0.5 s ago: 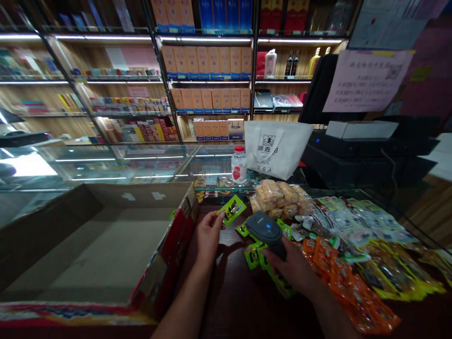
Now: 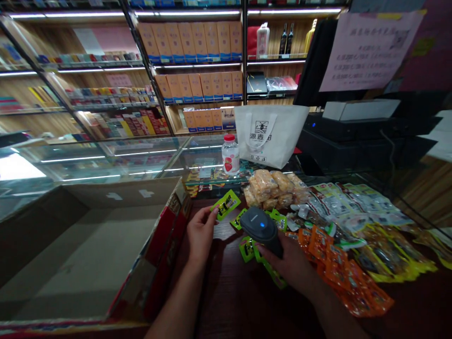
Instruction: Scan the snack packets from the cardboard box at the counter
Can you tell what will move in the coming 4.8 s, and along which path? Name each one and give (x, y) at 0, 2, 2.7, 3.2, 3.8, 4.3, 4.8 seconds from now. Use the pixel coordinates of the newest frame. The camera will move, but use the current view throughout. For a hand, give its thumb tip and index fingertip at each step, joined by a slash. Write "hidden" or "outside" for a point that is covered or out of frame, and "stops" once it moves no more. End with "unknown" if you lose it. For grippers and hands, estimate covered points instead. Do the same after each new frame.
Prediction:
handheld barcode scanner: (261, 228) (264, 225) (274, 217) (276, 214) (278, 212) (278, 212) (276, 217)
green snack packet: hidden hidden (248, 223) (248, 223) (248, 219) (250, 223) (260, 233)
open red cardboard box: (88, 250) (88, 250) (52, 260) (47, 270) (71, 259) stops
left hand: (218, 209)/(218, 207) (170, 181)/(161, 187) (135, 254)/(156, 223) (138, 250)/(151, 221) (240, 223)/(231, 223) (247, 231)/(234, 223) (245, 235)/(241, 234)
right hand: (259, 245)/(259, 235) (262, 242)/(261, 236) (273, 234)/(271, 229) (275, 232)/(273, 225) (275, 229)/(273, 222) (275, 229)/(274, 222) (273, 237)/(274, 231)

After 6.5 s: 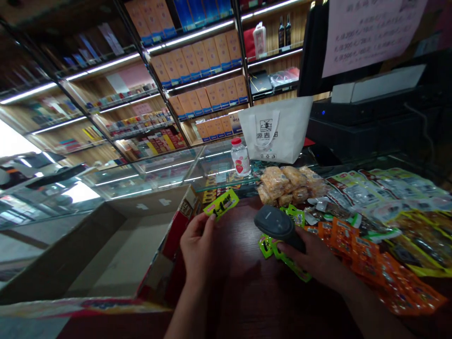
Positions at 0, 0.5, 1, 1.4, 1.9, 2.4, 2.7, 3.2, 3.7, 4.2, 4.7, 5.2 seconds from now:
handheld barcode scanner: (277, 225) (279, 221) (279, 219) (288, 210) (297, 201) (294, 203) (285, 210) (272, 225) (272, 225) (274, 222) stops
green snack packet: (222, 204) (168, 204) hidden hidden hidden hidden hidden hidden hidden hidden hidden hidden
green snack packet: hidden hidden hidden (271, 217) (271, 217) (256, 212) (249, 209) (239, 207) (238, 205) (234, 203) (161, 192) hidden
left hand: (212, 215)/(211, 213) (166, 199)/(166, 202) (183, 198)/(183, 203) (181, 183)/(180, 180) (263, 217)/(260, 220) (254, 216)/(245, 217) (244, 215)/(238, 215) (232, 212)/(228, 212) (232, 212)/(229, 211) (226, 212)/(224, 211) (153, 192)/(152, 194) (185, 198)/(177, 201)
right hand: (277, 241)/(273, 232) (278, 238)/(276, 231) (279, 235)/(277, 228) (286, 225)/(285, 223) (295, 216)/(292, 214) (292, 218)/(290, 219) (284, 225)/(283, 223) (274, 240)/(271, 233) stops

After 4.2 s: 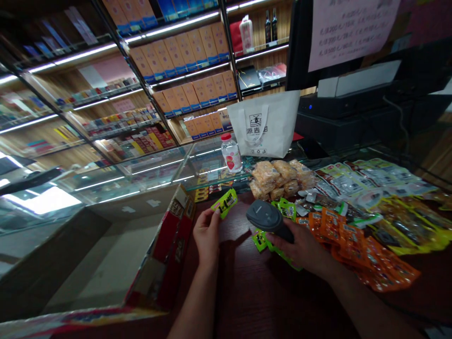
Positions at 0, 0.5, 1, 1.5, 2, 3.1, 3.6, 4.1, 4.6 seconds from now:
handheld barcode scanner: (267, 218) (267, 218) (268, 218) (270, 220) (299, 226) (349, 245) (349, 247) (269, 235) (289, 231)
green snack packet: (225, 202) (147, 196) hidden hidden hidden hidden hidden hidden hidden
green snack packet: hidden hidden hidden hidden hidden (271, 238) (260, 224) (233, 210) (237, 212)
left hand: (218, 212)/(216, 211) (138, 197)/(137, 199) (175, 201)/(166, 205) (165, 237)/(172, 230) (268, 283)/(272, 273) (272, 250)/(267, 235) (261, 226)/(255, 227) (232, 215)/(228, 212) (230, 217)/(229, 215)
right hand: (267, 236)/(266, 228) (268, 235)/(268, 230) (268, 234)/(266, 230) (270, 237)/(273, 239) (311, 264)/(301, 250) (346, 255)/(344, 276) (364, 266)/(332, 260) (275, 268)/(269, 263) (286, 249)/(290, 256)

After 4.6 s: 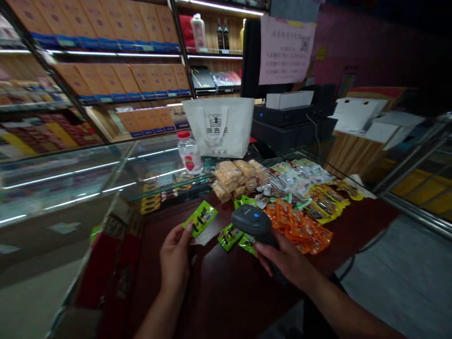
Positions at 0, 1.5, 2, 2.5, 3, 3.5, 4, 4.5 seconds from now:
handheld barcode scanner: (254, 226) (263, 238) (267, 235) (272, 233) (278, 230) (280, 235) (263, 243) (255, 253)
green snack packet: (200, 218) outside (67, 238) (84, 242) hidden hidden hidden hidden
green snack packet: (229, 236) (229, 236) (229, 236) (229, 236) (229, 236) (222, 233) (210, 225) (206, 223)
left hand: (191, 225)/(189, 224) outside (67, 226)/(68, 232) (81, 225)/(70, 231) (214, 243)/(216, 244) (223, 240)/(215, 240) (202, 235)/(201, 233) (199, 234)/(197, 232)
right hand: (253, 244)/(256, 249) (264, 263)/(267, 266) unknown

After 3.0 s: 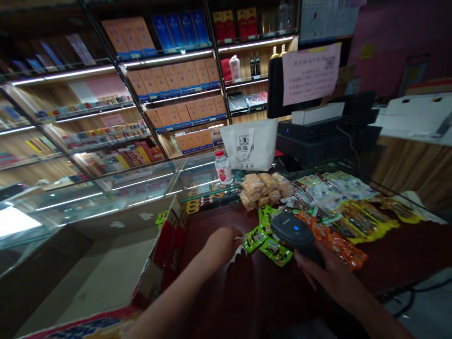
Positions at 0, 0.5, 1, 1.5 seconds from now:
handheld barcode scanner: (295, 234) (297, 239) (280, 244) (272, 250)
green snack packet: (254, 239) (248, 234) (238, 224) (235, 222)
left hand: (240, 238)/(242, 240) (248, 239)/(242, 238) (231, 229)/(231, 229) (229, 229)/(228, 228)
right hand: (295, 253)/(299, 257) (298, 258)/(302, 261) (282, 262)/(282, 261) (273, 269)/(274, 267)

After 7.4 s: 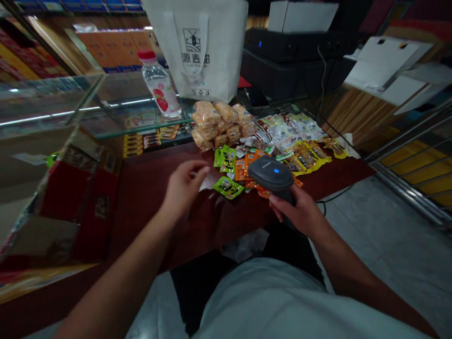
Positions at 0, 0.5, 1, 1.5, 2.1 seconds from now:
handheld barcode scanner: (273, 178) (253, 178) (243, 180) (264, 185) (259, 206)
green snack packet: (229, 187) (226, 186) (228, 210) (232, 191) (220, 179)
left hand: (216, 176)/(210, 172) (219, 188)/(214, 183) (225, 199)/(228, 186) (222, 191)/(219, 193) (213, 182)/(208, 185)
right hand: (268, 198)/(272, 198) (249, 196)/(253, 195) (235, 201)/(242, 188) (246, 200)/(255, 200) (248, 224)/(254, 227)

